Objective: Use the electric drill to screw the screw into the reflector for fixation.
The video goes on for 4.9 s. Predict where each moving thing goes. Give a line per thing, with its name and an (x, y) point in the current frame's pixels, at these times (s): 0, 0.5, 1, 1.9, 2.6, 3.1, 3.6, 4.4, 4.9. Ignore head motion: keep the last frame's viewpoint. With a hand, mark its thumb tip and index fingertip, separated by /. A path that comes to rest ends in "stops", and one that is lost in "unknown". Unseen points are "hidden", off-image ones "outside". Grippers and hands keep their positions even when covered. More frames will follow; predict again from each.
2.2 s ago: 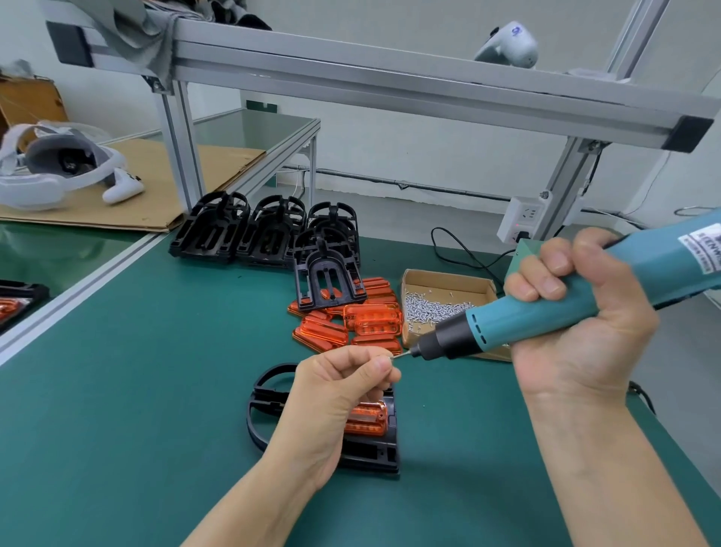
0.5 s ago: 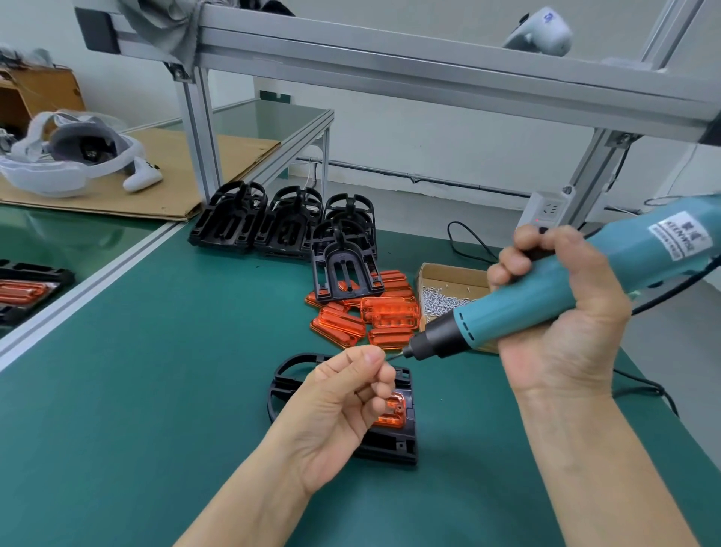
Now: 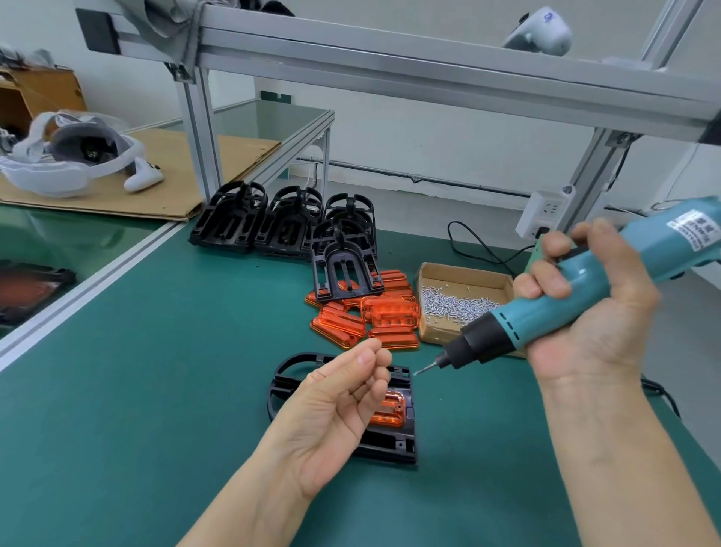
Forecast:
teal electric screwdriver: (591, 280) (581, 279) (583, 281) (574, 281) (582, 287) (539, 290) (505, 293) (472, 289) (461, 293)
small silver screw: (388, 361) (391, 363) (391, 356) (391, 364) (396, 361) (408, 391) (402, 401) (399, 407) hidden
left hand: (376, 362)/(389, 345) (383, 363)/(383, 361) (390, 362)/(396, 361) (391, 366)/(398, 362) (372, 335)/(403, 343) (398, 454)/(407, 409) (399, 450)/(410, 407) stops
right hand: (583, 225)/(584, 239) (556, 232)/(571, 238) (563, 234)/(579, 241) (546, 239)/(565, 248) (559, 247)/(576, 254) (484, 277)/(508, 284) (451, 288)/(470, 293) (420, 286)/(433, 292) (405, 295)/(420, 308)

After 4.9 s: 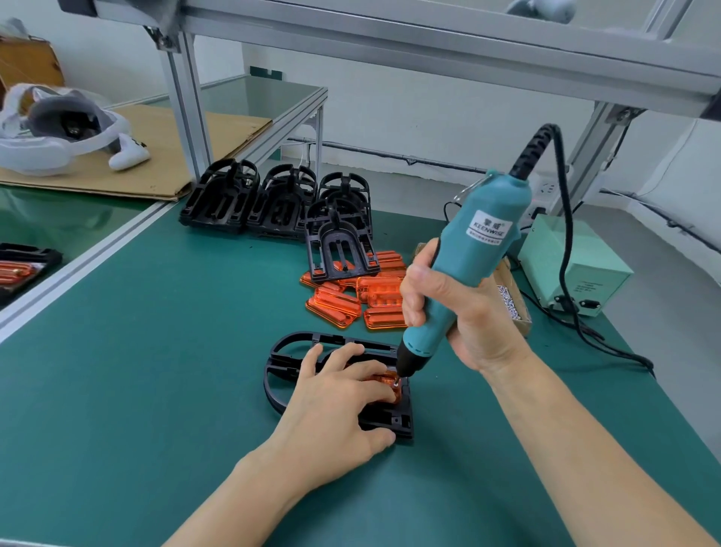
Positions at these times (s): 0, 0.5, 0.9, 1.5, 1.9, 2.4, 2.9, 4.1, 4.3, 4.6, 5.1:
teal electric screwdriver: (460, 268) (560, 227) (618, 304) (635, 305) (635, 306) (645, 307) (626, 299) (652, 280) (654, 281) (655, 287) (639, 292)
left hand: (399, 425)/(404, 386) (400, 426)/(403, 389) (420, 309)/(426, 307) (431, 287)/(429, 286) (428, 283)/(426, 282) (438, 276)/(435, 284) (443, 319)/(443, 319) (425, 334)/(431, 339) (424, 335)/(432, 339) (416, 342)/(431, 340) (410, 348)/(422, 346)
right hand: (402, 271)/(418, 284) (509, 208)/(527, 214) (590, 262)/(603, 279) (603, 266)/(621, 279) (599, 268)/(616, 282) (605, 269)/(623, 283) (594, 257)/(610, 270) (663, 222)/(662, 246) (660, 221)/(655, 245) (643, 235)/(639, 251) (621, 241)/(616, 259)

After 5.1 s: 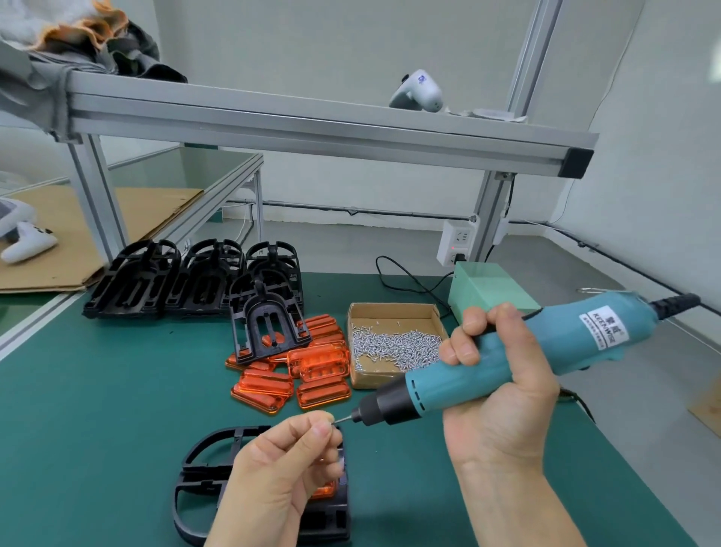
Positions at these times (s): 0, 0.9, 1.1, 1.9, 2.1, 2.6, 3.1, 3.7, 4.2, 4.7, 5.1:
teal electric screwdriver: (518, 355) (477, 368) (463, 371) (323, 378) (204, 417) (55, 452) hidden hidden hidden (249, 280) (484, 385)
small silver screw: (335, 423) (324, 424) (321, 429) (263, 467) (248, 482) hidden hidden hidden hidden hidden hidden
left hand: (330, 437)/(342, 433) (324, 429)/(333, 428) (318, 435)/(328, 434) (236, 457)/(234, 419) (254, 470)/(244, 422) (252, 471)/(241, 420) (254, 468)/(241, 421) (253, 467)/(240, 419) (251, 467)/(239, 424) (244, 461)/(234, 413) (243, 466)/(236, 417)
right hand: (495, 309)/(496, 324) (475, 320)/(484, 338) (465, 320)/(474, 340) (353, 321)/(366, 328) (305, 338)/(320, 343) (264, 343)/(277, 349) (176, 382)/(193, 382) (194, 377)/(218, 380) (202, 382)/(220, 380) (277, 228)/(296, 243) (449, 323)/(465, 333)

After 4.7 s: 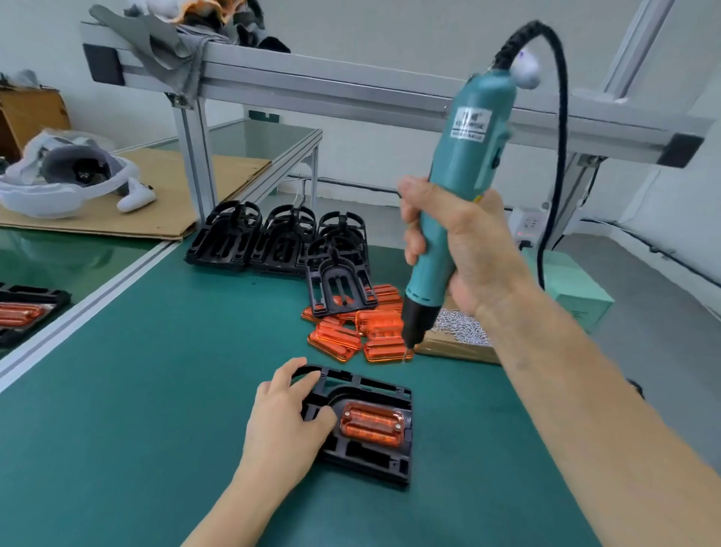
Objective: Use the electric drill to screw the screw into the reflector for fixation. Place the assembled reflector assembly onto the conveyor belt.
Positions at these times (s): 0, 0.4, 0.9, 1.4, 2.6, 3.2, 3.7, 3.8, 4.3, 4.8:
teal electric screwdriver: (455, 203) (561, 348) (602, 430) (588, 432) (577, 400) stops
black base with orange reflector: (349, 424) (349, 424) (349, 424) (349, 424) (343, 424) (313, 400) (170, 365) (134, 358) outside outside
left hand: (324, 394)/(315, 355) (323, 398)/(317, 358) (320, 392)/(303, 362) (327, 400)/(311, 367) (343, 449)/(285, 358) (286, 423)/(255, 381) (162, 376)/(101, 347) (120, 367)/(47, 348) outside outside
right hand: (395, 188)/(412, 202) (521, 300)/(535, 312) (560, 367)/(595, 382) (540, 381)/(579, 381) (371, 396)/(365, 357) (339, 390)/(342, 351) (212, 362)/(213, 324) (176, 352)/(177, 314) (80, 303)/(65, 274) (25, 288)/(34, 267)

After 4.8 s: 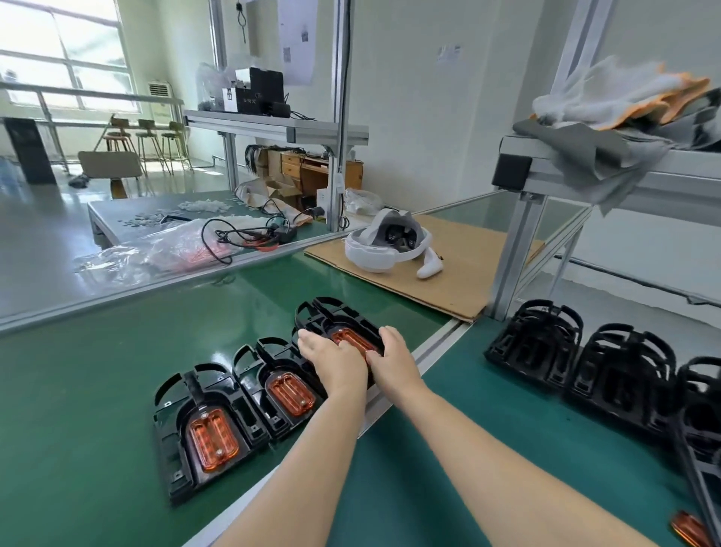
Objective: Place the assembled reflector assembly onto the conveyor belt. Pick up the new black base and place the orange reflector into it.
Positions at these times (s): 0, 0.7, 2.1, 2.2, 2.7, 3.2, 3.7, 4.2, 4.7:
black plastic base: (701, 457) (701, 457) outside outside outside outside outside outside outside
left hand: (337, 342)/(297, 329) (360, 361)/(321, 336) (714, 469)/(657, 415) outside/(668, 417) outside/(681, 425) outside outside outside outside
right hand: (372, 349)/(377, 328) (372, 360)/(374, 333) outside outside outside outside outside outside outside

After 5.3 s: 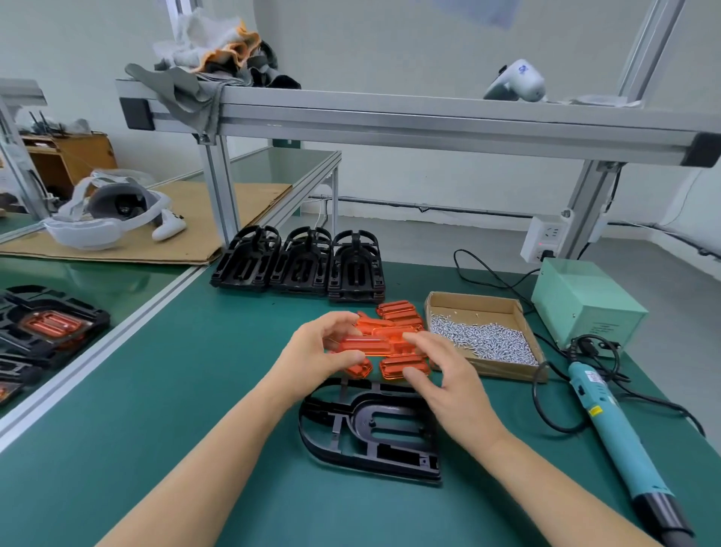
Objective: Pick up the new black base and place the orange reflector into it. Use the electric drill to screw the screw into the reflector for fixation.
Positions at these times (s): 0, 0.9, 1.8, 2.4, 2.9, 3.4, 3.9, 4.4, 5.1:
teal electric screwdriver: (620, 440) (620, 440) (620, 440) (620, 440) (620, 440) (623, 450) (611, 446) (617, 388) (626, 349)
orange reflector: (363, 345) (390, 389) (399, 387) (398, 427) (396, 430) (406, 432) stops
left hand: (363, 356)/(362, 322) (384, 354)/(393, 370) (400, 374)/(417, 367) (351, 392)/(369, 385) (389, 409)/(392, 376) (397, 389)/(398, 366) (458, 334)/(465, 334) (483, 352)/(487, 350) (481, 335)/(477, 331)
right hand: (405, 365)/(399, 334) (412, 377)/(414, 390) (413, 373)/(414, 382) (416, 411)/(429, 425) (415, 411)/(430, 424) (567, 389)/(578, 351) (591, 444)/(614, 395) (587, 388)/(571, 359) (602, 315)/(625, 308)

